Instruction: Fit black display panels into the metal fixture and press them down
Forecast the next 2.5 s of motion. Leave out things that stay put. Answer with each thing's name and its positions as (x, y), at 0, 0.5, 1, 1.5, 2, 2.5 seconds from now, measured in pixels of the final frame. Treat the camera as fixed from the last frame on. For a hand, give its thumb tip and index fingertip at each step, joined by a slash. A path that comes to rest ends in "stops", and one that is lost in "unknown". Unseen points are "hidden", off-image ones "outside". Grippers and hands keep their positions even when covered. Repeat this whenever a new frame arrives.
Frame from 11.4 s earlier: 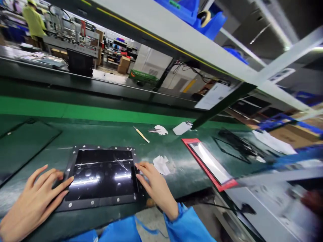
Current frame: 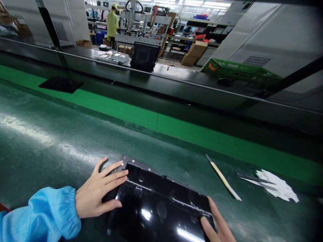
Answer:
glossy black display panel: (161, 212) (158, 220) (158, 222) (157, 222) (159, 221) (154, 223)
left hand: (120, 201)/(129, 177) (115, 192)/(124, 173) (112, 185)/(126, 178) (112, 189)/(127, 183) (114, 193)/(127, 185) (111, 191)/(126, 185)

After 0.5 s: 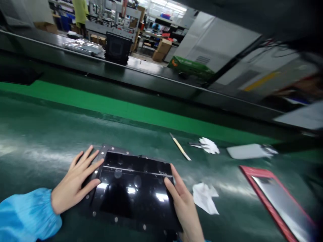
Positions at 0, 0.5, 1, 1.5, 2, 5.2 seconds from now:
left hand: (98, 178)/(104, 160) (94, 173)/(107, 163) (94, 176)/(108, 168) stops

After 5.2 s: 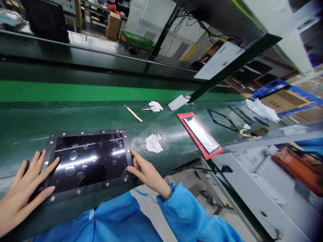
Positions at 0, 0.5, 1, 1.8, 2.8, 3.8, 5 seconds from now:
glossy black display panel: (88, 161) (88, 161) (88, 161) (88, 161) (87, 168) (101, 152) (99, 149)
right hand: (131, 166)/(131, 147) (129, 177)/(131, 140) (126, 140)/(122, 131) (127, 139)/(119, 129) (99, 137)/(89, 130) (130, 129)/(130, 128) (125, 129)/(125, 130)

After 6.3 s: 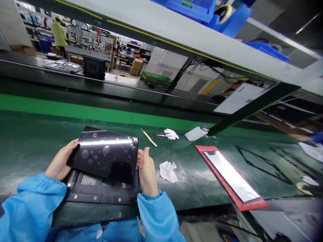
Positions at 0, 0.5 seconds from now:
right hand: (147, 147)/(134, 156) (136, 149)/(136, 156)

